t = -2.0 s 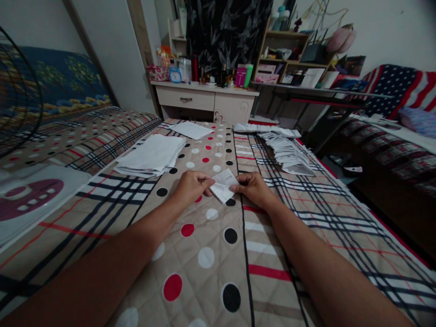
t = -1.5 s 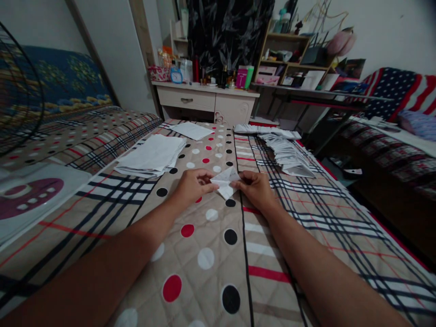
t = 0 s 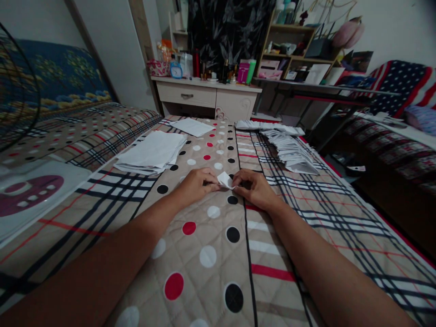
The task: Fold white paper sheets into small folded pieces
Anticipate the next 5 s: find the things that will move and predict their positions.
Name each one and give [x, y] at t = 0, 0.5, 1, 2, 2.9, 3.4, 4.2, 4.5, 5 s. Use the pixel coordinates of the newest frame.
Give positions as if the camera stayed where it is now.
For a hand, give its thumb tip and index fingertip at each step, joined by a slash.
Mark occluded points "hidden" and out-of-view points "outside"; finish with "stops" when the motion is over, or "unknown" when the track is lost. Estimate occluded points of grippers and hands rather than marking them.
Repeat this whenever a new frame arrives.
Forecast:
small folded white paper: [224, 181] [224, 179] [223, 179] [225, 177] [225, 169] [222, 173] stops
left hand: [219, 187]/[222, 189] [220, 180]/[216, 183] [220, 180]/[215, 181] [223, 178]/[216, 177] [224, 172]/[214, 171] [230, 177]/[223, 174] [223, 165]/[223, 172] [223, 168]/[224, 165] [230, 183]/[227, 172]
right hand: [235, 189]/[233, 188] [230, 179]/[233, 184] [231, 180]/[233, 185] [231, 179]/[234, 183] [232, 171]/[234, 173] [230, 173]/[233, 176] [230, 172]/[235, 188] stops

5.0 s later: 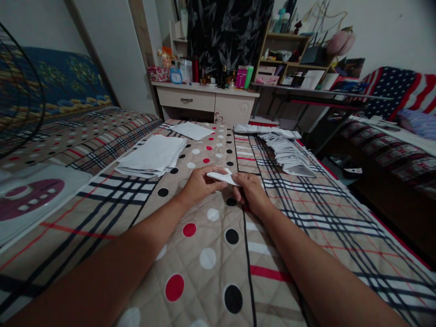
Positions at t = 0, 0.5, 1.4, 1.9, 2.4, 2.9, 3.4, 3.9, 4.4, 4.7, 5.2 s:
small folded white paper: [223, 177] [219, 177] [229, 181] [230, 183] [224, 177] [221, 181] [218, 184] [215, 192] [215, 192] [222, 176] [220, 179]
left hand: [229, 186]/[226, 175] [219, 180]/[225, 171] [229, 182]/[228, 167] [228, 199]/[230, 190] [226, 185]/[216, 181] [223, 175]/[217, 176] [224, 179]/[219, 168] [223, 181]/[222, 183] [225, 180]/[220, 181] [225, 175]/[219, 178] [220, 171]/[215, 171]
right hand: [232, 174]/[234, 189] [222, 180]/[226, 194] [230, 181]/[230, 184] [229, 182]/[229, 184] [230, 172]/[229, 189] [223, 177]/[225, 192] [221, 179]/[225, 196] [216, 187]/[228, 199] [216, 186]/[225, 199] [223, 176]/[229, 190] [224, 176]/[225, 183]

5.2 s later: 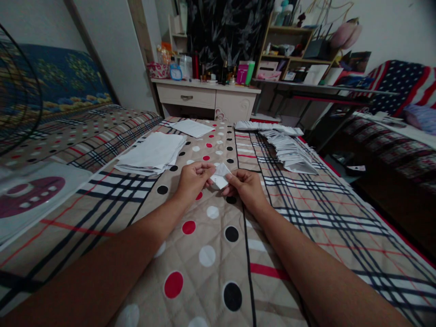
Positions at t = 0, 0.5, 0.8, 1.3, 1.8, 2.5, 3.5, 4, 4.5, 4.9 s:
left hand: [220, 168]/[215, 168] [214, 165]/[213, 175] [223, 171]/[222, 168] [222, 171]/[223, 174] [220, 177]/[221, 177] [215, 176]/[218, 176] [219, 187]/[210, 182] [212, 182]/[219, 179] [221, 183]/[219, 184] [221, 180]/[220, 184]
right hand: [223, 174]/[225, 180] [216, 187]/[220, 190] [219, 180]/[225, 191] [226, 173]/[224, 174] [228, 178]/[224, 178] [234, 175]/[228, 175] [228, 184]/[233, 184] [224, 190]/[230, 187] [224, 187]/[233, 186] [225, 184]/[234, 183]

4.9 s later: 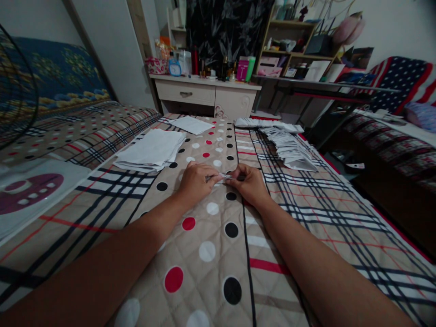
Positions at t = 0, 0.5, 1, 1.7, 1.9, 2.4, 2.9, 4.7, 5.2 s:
small folded white paper: [223, 177] [223, 175] [226, 165] [224, 170] [224, 169] [221, 166] [222, 165] [221, 173] [221, 175]
left hand: [221, 177]/[220, 180] [222, 179]/[219, 169] [223, 170]/[217, 170] [223, 175]/[219, 172] [218, 175]/[219, 169] [212, 158]/[210, 162] [218, 171]/[212, 163] [211, 173]/[218, 165] [225, 189]/[224, 165]
right hand: [225, 181]/[234, 180] [226, 181]/[232, 170] [229, 171]/[233, 166] [234, 165]/[235, 176] [238, 162]/[237, 175] [233, 166]/[233, 178] [233, 167]/[231, 164] unknown

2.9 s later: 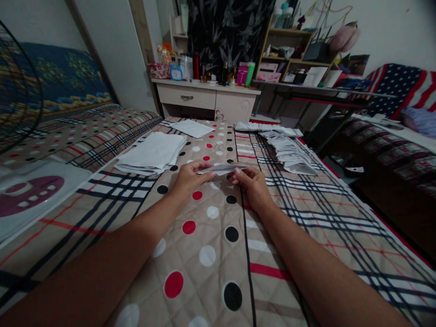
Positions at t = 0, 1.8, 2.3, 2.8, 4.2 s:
small folded white paper: [222, 169] [221, 177] stops
left hand: [218, 174]/[212, 167] [211, 176]/[218, 169] [225, 192]/[224, 168] [224, 178]/[219, 172] [215, 178]/[220, 164]

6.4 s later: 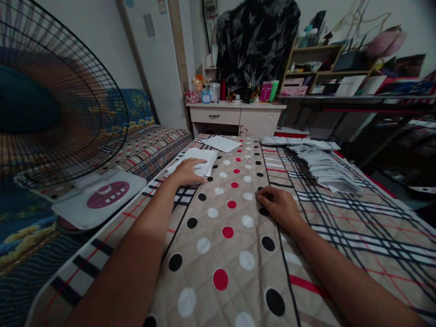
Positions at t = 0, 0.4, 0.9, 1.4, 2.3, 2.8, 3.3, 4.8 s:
white printed paper sheet: [198, 161] [198, 161] [198, 161] [199, 163] [255, 176] [257, 172] [256, 182] [256, 172]
left hand: [207, 181]/[208, 162] [201, 181]/[201, 167] [203, 181]/[202, 171] [199, 170]/[194, 174] [232, 174]/[230, 165] [238, 184]/[232, 159] [240, 193]/[242, 189] [241, 181]/[238, 181]
right hand: [261, 196]/[258, 197] [260, 197]/[258, 196] [260, 198]/[258, 198] [260, 197]/[259, 198] [262, 196]/[268, 170] [276, 183]/[271, 182] [272, 193]/[267, 186] [269, 179]/[265, 181]

